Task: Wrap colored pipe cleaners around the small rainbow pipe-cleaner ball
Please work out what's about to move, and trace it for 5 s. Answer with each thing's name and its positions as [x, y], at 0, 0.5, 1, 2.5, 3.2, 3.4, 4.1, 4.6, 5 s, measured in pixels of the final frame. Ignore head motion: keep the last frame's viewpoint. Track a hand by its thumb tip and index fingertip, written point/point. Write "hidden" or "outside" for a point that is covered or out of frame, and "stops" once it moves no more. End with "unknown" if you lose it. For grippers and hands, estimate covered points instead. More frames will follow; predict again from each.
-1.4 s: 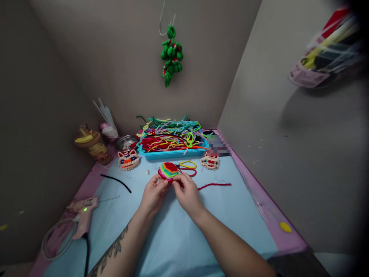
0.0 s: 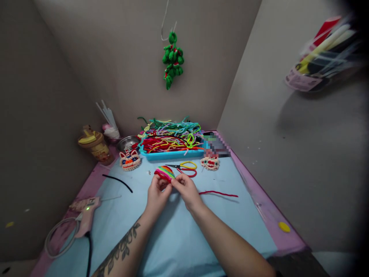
rainbow pipe-cleaner ball: [165, 173] [164, 172] [167, 172] [168, 172] [167, 173] [167, 173] [171, 180] [173, 178] [174, 178]
long red pipe cleaner: [209, 192] [208, 194] [211, 202] [209, 198] [208, 204] [205, 204] [184, 203] [183, 198] [182, 197]
left hand: [174, 184]/[168, 177] [172, 181]/[164, 177] [173, 181]/[165, 175] [164, 178]/[157, 176] [163, 177]/[157, 176] [163, 177]/[159, 175] [167, 178]/[162, 173] [170, 182]/[161, 173] [170, 181]/[160, 172]
right hand: [172, 180]/[176, 183] [171, 181]/[172, 182] [174, 180]/[175, 183] [174, 183]/[172, 182] [175, 181]/[175, 183] [173, 180]/[174, 183] [174, 178]/[174, 167] [173, 178]/[178, 166] [172, 178]/[178, 167]

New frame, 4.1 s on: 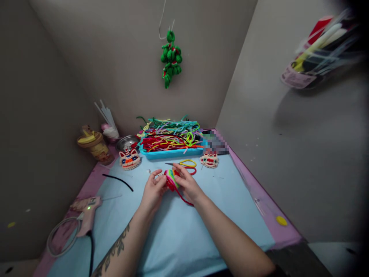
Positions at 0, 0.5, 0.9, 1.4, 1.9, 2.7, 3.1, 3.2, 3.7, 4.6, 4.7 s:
rainbow pipe-cleaner ball: [171, 178] [173, 176] [174, 176] [167, 172] [166, 172] [166, 171] [162, 171] [155, 169] [156, 169] [166, 172] [168, 173]
long red pipe cleaner: [184, 200] [183, 195] [182, 194] [192, 198] [203, 201] [207, 202] [174, 177] [174, 176] [182, 162] [184, 165] [184, 168]
left hand: [167, 176]/[162, 172] [170, 180]/[161, 171] [170, 180]/[160, 171] [167, 176]/[156, 169] [162, 174]/[152, 171] [166, 176]/[158, 167] [161, 174]/[153, 166] [154, 172]/[147, 166] [155, 171]/[148, 167] [162, 175]/[158, 170] [162, 175]/[159, 170]
right hand: [174, 176]/[174, 165] [173, 177]/[178, 165] [172, 176]/[178, 165] [175, 177]/[177, 173] [171, 184]/[163, 183] [175, 178]/[174, 182] [174, 179]/[172, 178] [179, 177]/[175, 176] [184, 169]/[185, 173] [181, 170]/[182, 172] [180, 171]/[182, 173]

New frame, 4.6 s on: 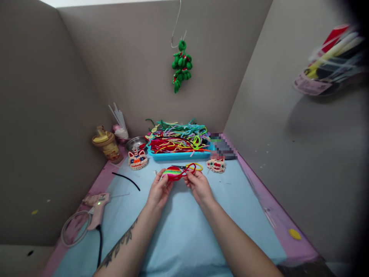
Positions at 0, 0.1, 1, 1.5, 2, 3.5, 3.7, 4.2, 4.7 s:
long red pipe cleaner: [191, 167] [191, 170] [181, 175] [171, 183] [179, 178] [174, 197] [175, 198] [176, 190] [175, 187]
right hand: [187, 172]/[189, 174] [187, 173]/[189, 175] [186, 176]/[189, 174] [179, 180]/[180, 179] [183, 178]/[183, 179] [169, 197]/[162, 195] [171, 199]/[164, 198] [182, 181]/[180, 184] [181, 182]/[179, 184]

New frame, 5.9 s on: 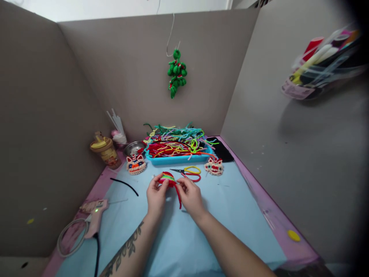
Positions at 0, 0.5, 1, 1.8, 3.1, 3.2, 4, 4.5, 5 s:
long red pipe cleaner: [179, 196] [181, 199] [179, 202] [178, 204] [179, 211] [179, 211] [183, 208] [182, 211] [178, 206]
left hand: [168, 180]/[163, 175] [170, 180]/[166, 175] [170, 180]/[164, 175] [168, 179]/[163, 174] [172, 181]/[165, 175] [171, 181]/[165, 175] [162, 177]/[156, 172] [166, 179]/[164, 174] [167, 177]/[159, 174]
right hand: [178, 185]/[175, 183] [177, 184]/[175, 186] [178, 185]/[174, 186] [178, 184]/[175, 184] [178, 185]/[176, 186] [177, 185]/[175, 184] [184, 179]/[180, 175] [175, 180]/[177, 187] [177, 182]/[178, 186]

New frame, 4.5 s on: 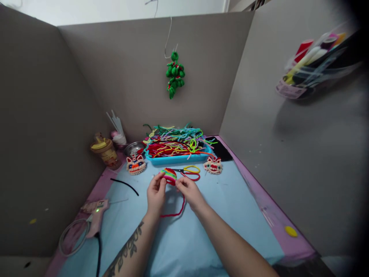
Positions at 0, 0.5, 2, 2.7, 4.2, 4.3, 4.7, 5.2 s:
rainbow pipe-cleaner ball: [169, 176] [170, 177] [178, 184] [178, 184] [175, 183] [175, 182] [178, 181] [178, 181]
long red pipe cleaner: [182, 209] [178, 204] [174, 222] [177, 223] [174, 223] [174, 223] [179, 219] [179, 217]
left hand: [165, 178]/[164, 174] [166, 177]/[159, 174] [174, 185]/[169, 177] [176, 188]/[172, 177] [174, 182]/[169, 176] [175, 183]/[169, 176] [173, 182]/[168, 173] [173, 182]/[168, 172]
right hand: [175, 180]/[176, 186] [176, 181]/[178, 185] [175, 183]/[177, 174] [178, 179]/[180, 175] unknown

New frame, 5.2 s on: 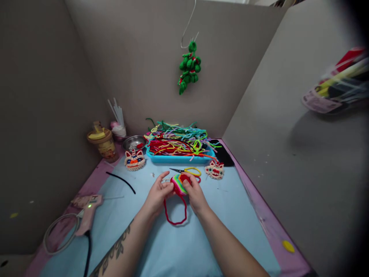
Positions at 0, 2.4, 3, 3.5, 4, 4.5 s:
rainbow pipe-cleaner ball: [180, 184] [173, 179] [177, 180] [172, 178] [166, 176] [165, 172]
long red pipe cleaner: [179, 223] [176, 218] [176, 219] [172, 216] [167, 212] [169, 204]
left hand: [176, 185]/[170, 173] [165, 179]/[162, 172] [173, 182]/[166, 171] [173, 182]/[162, 170] [163, 177]/[157, 170] [165, 177]/[155, 167]
right hand: [184, 180]/[182, 174] [189, 212]/[176, 209] [177, 186]/[179, 170] [176, 187]/[182, 168] unknown

